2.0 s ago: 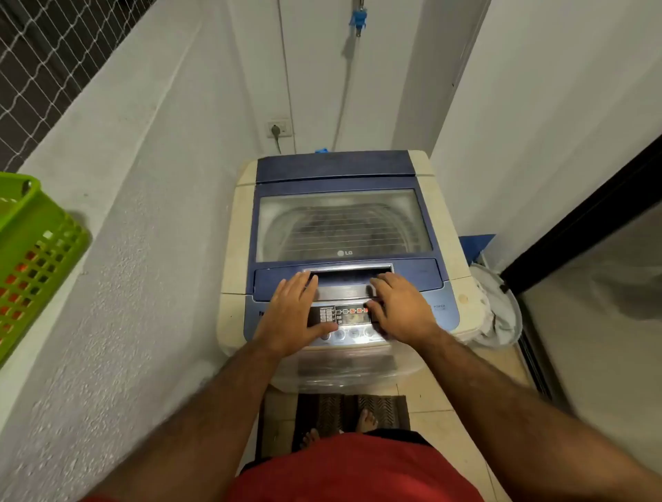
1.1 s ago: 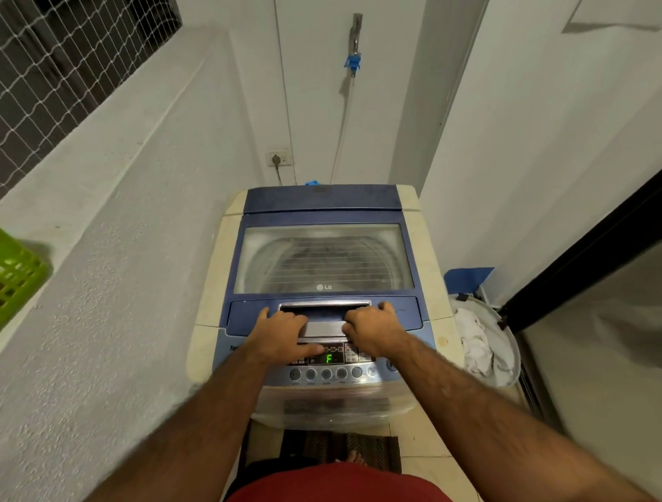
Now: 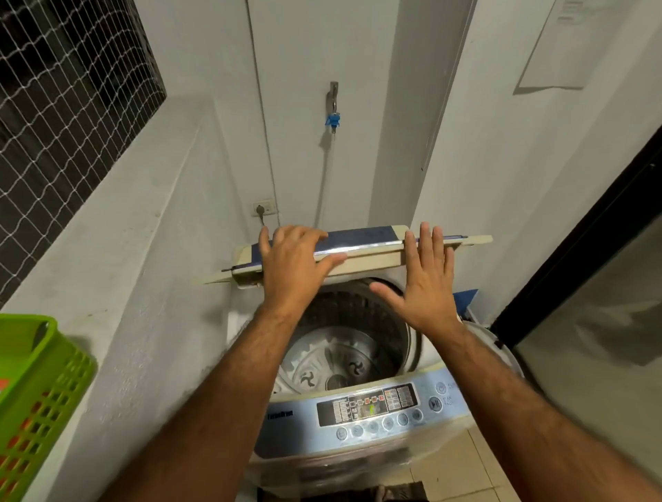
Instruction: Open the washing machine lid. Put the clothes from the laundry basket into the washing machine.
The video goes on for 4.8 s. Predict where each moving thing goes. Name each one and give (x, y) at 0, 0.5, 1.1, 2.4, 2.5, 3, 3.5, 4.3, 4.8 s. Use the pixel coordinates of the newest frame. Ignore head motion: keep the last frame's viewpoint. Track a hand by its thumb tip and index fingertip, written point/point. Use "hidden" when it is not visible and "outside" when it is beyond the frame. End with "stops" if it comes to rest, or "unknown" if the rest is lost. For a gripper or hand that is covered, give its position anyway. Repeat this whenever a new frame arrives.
washing machine lid: (346, 257) (337, 219) (327, 211) stops
left hand: (344, 252)/(323, 231) (322, 225)/(295, 169) (310, 200)/(288, 141) (316, 249)/(290, 188) (329, 268)/(303, 213) (437, 380)/(415, 321) (609, 467)/(582, 395) (575, 381)/(530, 350) (504, 352)/(485, 345)
right hand: (373, 280)/(409, 229) (369, 195)/(386, 152) (364, 178)/(365, 131) (360, 209)/(379, 173) (370, 229)/(388, 200) (470, 370)/(491, 347) (657, 489)/outside (611, 383)/(617, 379) (512, 362)/(512, 361)

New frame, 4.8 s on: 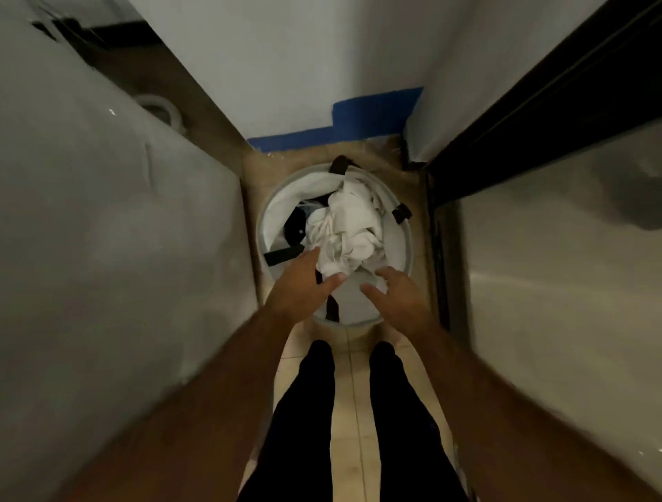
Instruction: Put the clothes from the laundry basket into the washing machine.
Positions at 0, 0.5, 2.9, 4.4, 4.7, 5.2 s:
white garment with printed label: (355, 212) (349, 212) outside outside outside outside
left hand: (341, 275)/(324, 248) (339, 231)/(331, 232) unknown
right hand: (360, 287)/(374, 273) (355, 224)/(363, 202) unknown

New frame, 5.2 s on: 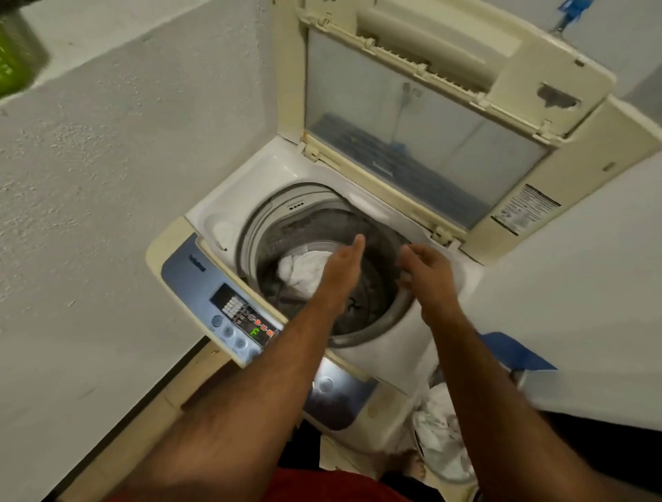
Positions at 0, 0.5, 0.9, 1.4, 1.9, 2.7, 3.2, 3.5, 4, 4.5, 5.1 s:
plain white garment: (443, 430) (443, 430) (443, 430) (443, 430) (443, 406) (521, 435) (600, 458) outside outside outside (363, 285)
left hand: (362, 235)/(362, 247) (596, 382)/(578, 377) (541, 424)/(524, 427) (466, 413)/(452, 414) (443, 403)/(438, 415) (496, 411)/(493, 416) (567, 406)/(558, 412) (632, 395)/(633, 418) outside (613, 354)/(612, 351) (354, 259)/(358, 250)
right hand: (401, 251)/(398, 253) (601, 400)/(593, 407) (560, 446)/(561, 454) (465, 431)/(466, 428) (437, 427)/(439, 426) (545, 426)/(545, 438) (606, 422)/(587, 419) unknown

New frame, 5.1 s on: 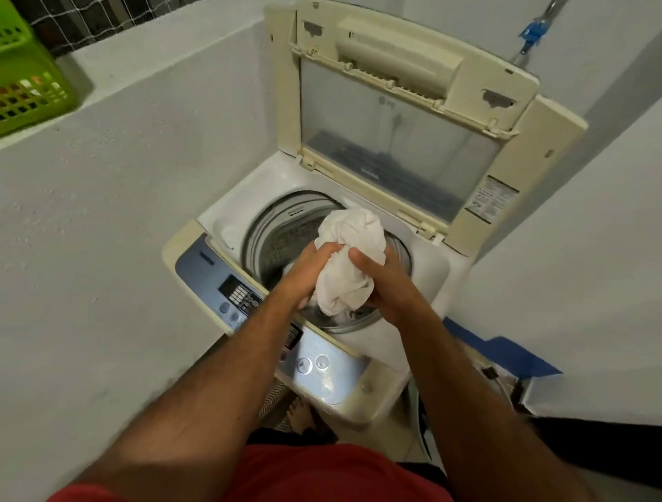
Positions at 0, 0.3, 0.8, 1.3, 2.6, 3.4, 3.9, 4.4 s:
plain white garment: (348, 261) (333, 262) (298, 290) (302, 280) stops
cream cloth: (468, 427) (468, 427) (468, 427) (468, 427) (468, 427) (467, 420) (459, 428) (502, 419)
left hand: (343, 245)/(348, 239) (310, 235)/(313, 238) (271, 215)/(273, 221) (379, 245)/(379, 249) (500, 413)/(490, 412) (449, 403)/(447, 417) (465, 407)/(458, 416) (506, 392)/(519, 405)
right hand: (347, 256)/(347, 239) (320, 247)/(334, 238) (303, 273)/(311, 258) (406, 265)/(410, 257) (506, 435)/(508, 438) (471, 419)/(469, 417) (484, 428)/(481, 424) (524, 405)/(520, 404)

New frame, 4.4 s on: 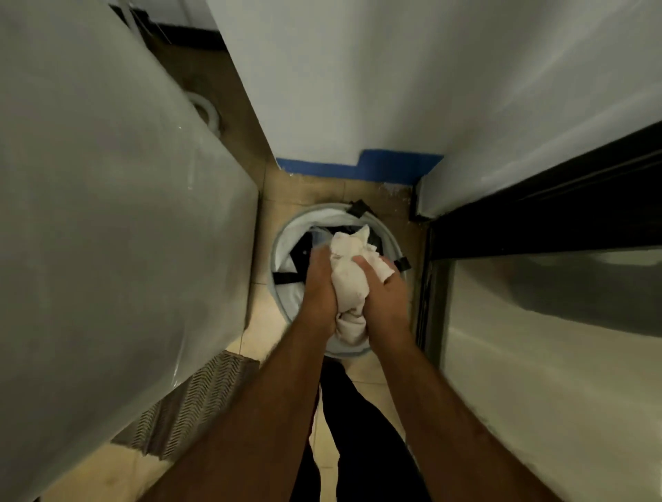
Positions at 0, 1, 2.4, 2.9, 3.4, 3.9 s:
cream cloth: (352, 279) outside outside outside outside hidden

